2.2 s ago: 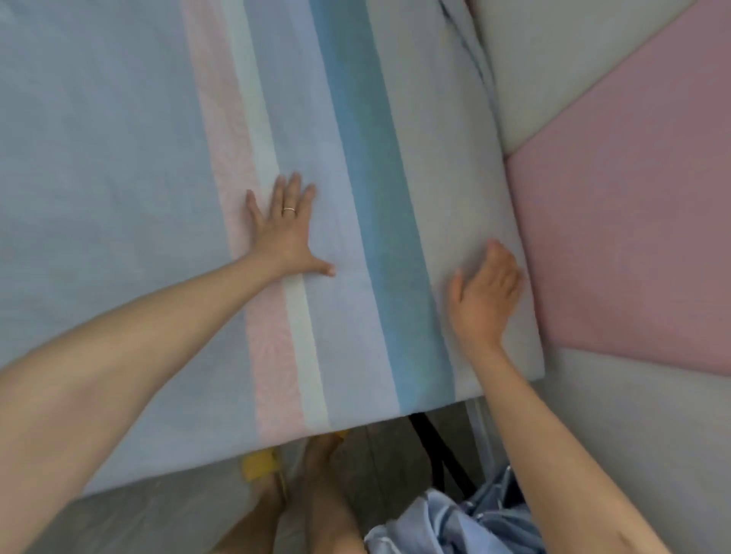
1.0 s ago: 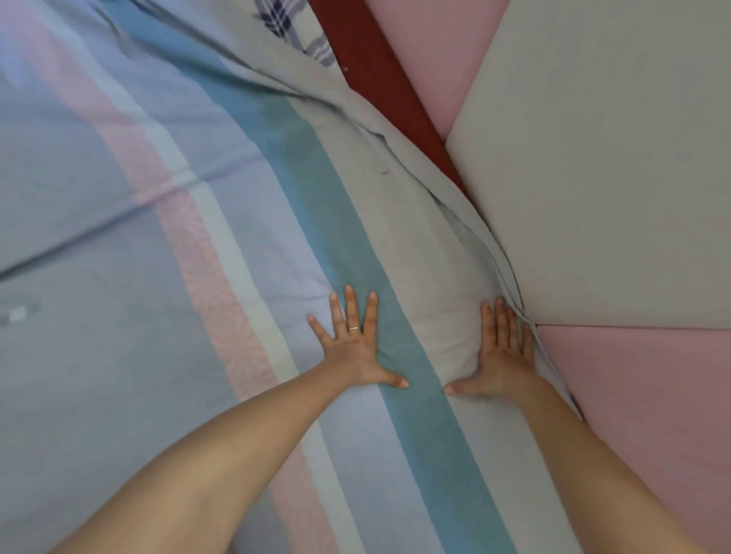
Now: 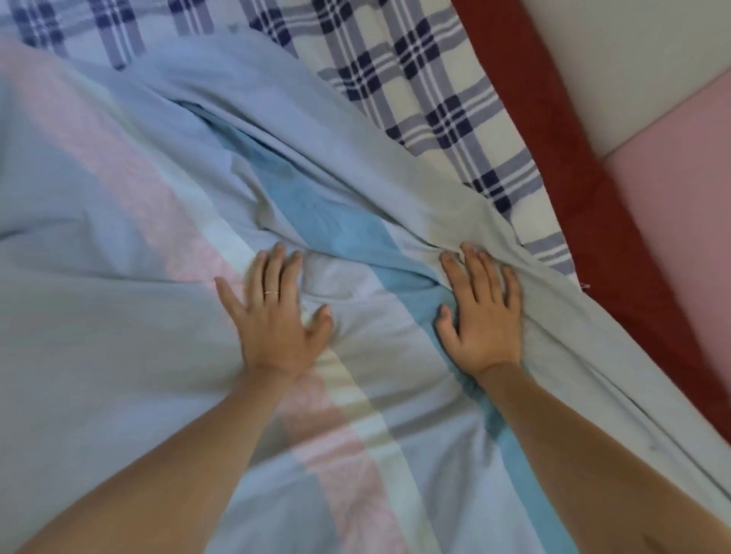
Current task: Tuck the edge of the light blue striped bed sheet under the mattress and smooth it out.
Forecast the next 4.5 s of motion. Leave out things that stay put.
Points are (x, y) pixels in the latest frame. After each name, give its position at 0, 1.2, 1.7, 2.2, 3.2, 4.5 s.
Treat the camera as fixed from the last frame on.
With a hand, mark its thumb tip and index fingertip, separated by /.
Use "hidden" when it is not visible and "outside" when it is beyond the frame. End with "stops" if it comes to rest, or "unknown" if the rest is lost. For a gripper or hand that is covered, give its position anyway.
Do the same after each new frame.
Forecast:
light blue striped bed sheet: (308, 377) (275, 385) (303, 333) (308, 308) (327, 293) (328, 239)
left hand: (323, 308)/(294, 259) (317, 311)/(293, 261) (242, 183)/(148, 137) (244, 111)/(237, 105) (290, 131)/(245, 106) (291, 120)/(162, 127)
right hand: (443, 301)/(452, 252) (307, 147)/(310, 94) (402, 54)/(377, 49) (457, 44)/(458, 30) (333, 103)/(328, 102) (374, 42)/outside

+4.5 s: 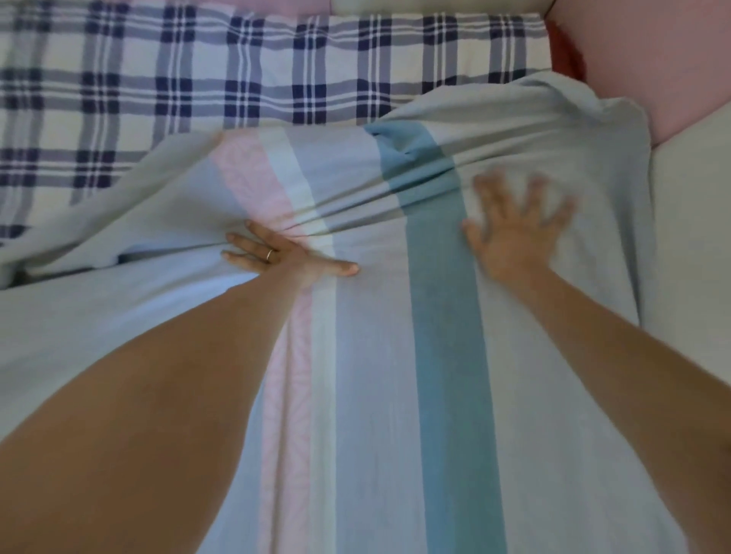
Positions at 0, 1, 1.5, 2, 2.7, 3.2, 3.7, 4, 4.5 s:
light blue striped bed sheet: (354, 343) (324, 316) (334, 299) (338, 180) (336, 238) (327, 269) (318, 224) (313, 254) (300, 283)
left hand: (364, 268)/(246, 227) (310, 236)/(306, 249) (341, 185)/(333, 192) outside (369, 177)/(371, 133) (303, 188)/(282, 141) (295, 190)/(279, 145) (295, 189)/(277, 142) (295, 183)/(274, 141)
right hand: (467, 217)/(483, 174) (430, 226)/(460, 196) (432, 226)/(461, 195) (432, 227)/(460, 195) (429, 224)/(460, 192) (365, 277)/(341, 240) (395, 84)/(404, 28) (454, 97)/(452, 55) (388, 369)/(358, 338)

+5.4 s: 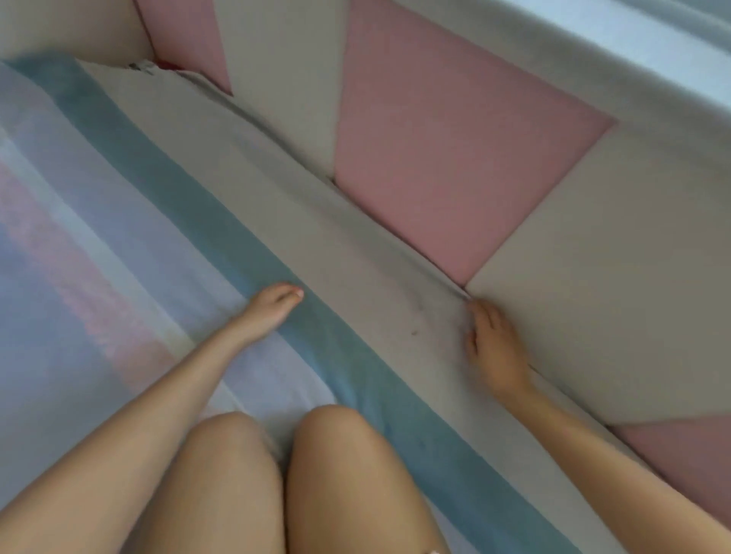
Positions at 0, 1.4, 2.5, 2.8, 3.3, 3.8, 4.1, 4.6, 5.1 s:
light blue striped bed sheet: (194, 297) (303, 310) (313, 328) (301, 321) (297, 313) (293, 315) (289, 321) (291, 328) (325, 345)
thin mattress with plaid and red layers: hidden hidden (446, 363) (422, 351) (439, 344) (430, 346) (433, 350) (412, 362) (432, 362)
left hand: (303, 297)/(302, 298) (461, 311)/(460, 304) (443, 327)/(429, 328) (389, 267)/(391, 277) (398, 255)/(410, 256) (398, 269)/(401, 273) (385, 242)/(392, 245) (403, 249)/(393, 251) (388, 345)/(410, 318)
right hand: (471, 337)/(467, 319) (484, 324)/(472, 337) (435, 312)/(415, 308) (426, 306)/(413, 328) (443, 310)/(436, 328) (453, 306)/(436, 330) (447, 309)/(438, 329) (429, 328)/(419, 342) (434, 301)/(432, 311)

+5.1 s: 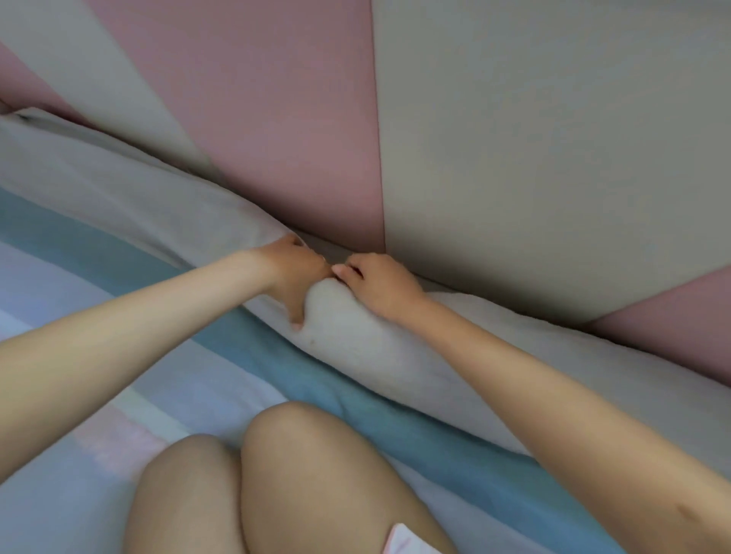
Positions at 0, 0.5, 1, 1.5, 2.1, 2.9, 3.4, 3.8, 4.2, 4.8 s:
light blue striped bed sheet: (240, 354) (298, 348) (347, 392) (419, 432) (451, 468) (451, 468) (54, 259) (44, 265) (35, 277) outside
thin mattress with plaid and red layers: (354, 331) (364, 284) hidden hidden hidden hidden outside stops
left hand: (302, 331)/(329, 289) (329, 301)/(356, 273) (367, 270)/(377, 247) (477, 307)/(445, 290) (446, 293)/(431, 286) (118, 265)/(106, 250) outside (8, 227)/outside (10, 230)/outside (8, 231)/outside
right hand: (332, 267)/(342, 276) (360, 307)/(373, 271) (480, 342)/(492, 313) (532, 347)/(544, 332) (686, 403)/(698, 397) (185, 269)/(182, 246) (26, 164)/(14, 137) outside outside outside

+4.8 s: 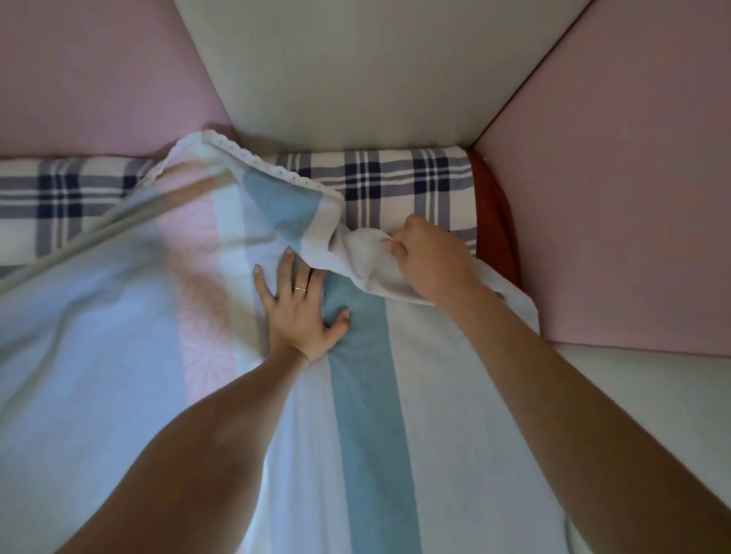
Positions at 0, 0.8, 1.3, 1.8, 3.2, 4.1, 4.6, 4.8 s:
light blue striped bed sheet: (308, 400) (291, 413) (292, 436) (322, 469) (351, 539) (341, 539) (347, 521) (333, 497)
thin mattress with plaid and red layers: (394, 188) (394, 188) (394, 188) hidden (534, 316) (497, 319) (495, 291) (494, 284)
left hand: (343, 313)/(317, 272) (335, 324)/(327, 251) (357, 437)/(373, 394) (498, 485)/(528, 455) outside/(530, 493) outside/(509, 514) outside/(520, 481) (516, 519)/(540, 492)
right hand: (387, 234)/(394, 246) (468, 206)/(499, 151) (511, 545)/(520, 492) (503, 536)/(549, 542) outside outside outside (538, 538)/(517, 522)

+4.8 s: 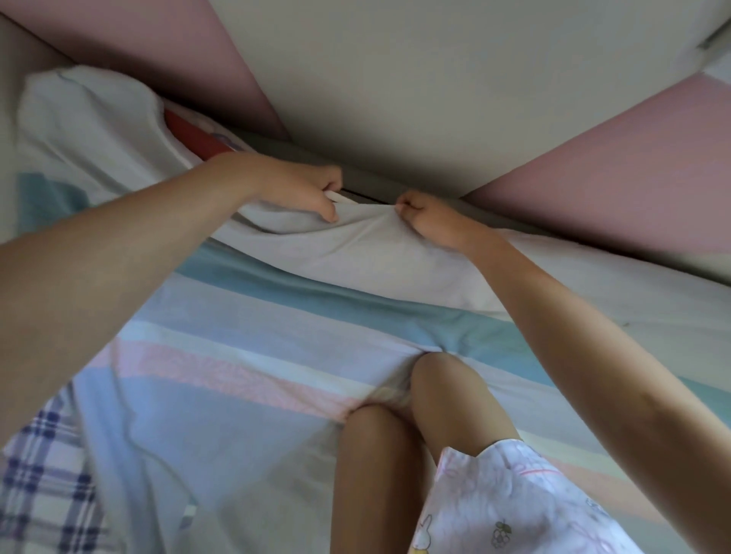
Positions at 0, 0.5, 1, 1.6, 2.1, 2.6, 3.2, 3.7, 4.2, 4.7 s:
light blue striped bed sheet: (308, 331) (295, 344) (311, 338) (273, 358) (275, 353) (271, 365) (247, 359) (235, 362) (239, 362) (220, 361)
thin mattress with plaid and red layers: (200, 137) (203, 145) (200, 144) (26, 496) (55, 523) (77, 534) (16, 499) (17, 497) (16, 502) (12, 501)
left hand: (336, 225)/(325, 199) (329, 240)/(315, 237) (346, 216)/(326, 227) (276, 167)/(266, 169) (267, 189)/(248, 190) (231, 203)/(223, 218) (80, 144)/(58, 110) (57, 160)/(41, 146) (16, 112)/(30, 103) (55, 56)/outside
right hand: (396, 205)/(390, 212) (354, 202)/(359, 228) (335, 224)/(329, 233) (329, 219)/(333, 241) (328, 240)/(336, 254) (181, 272)/(229, 197) (229, 283)/(233, 230) (232, 298)/(234, 242) stops

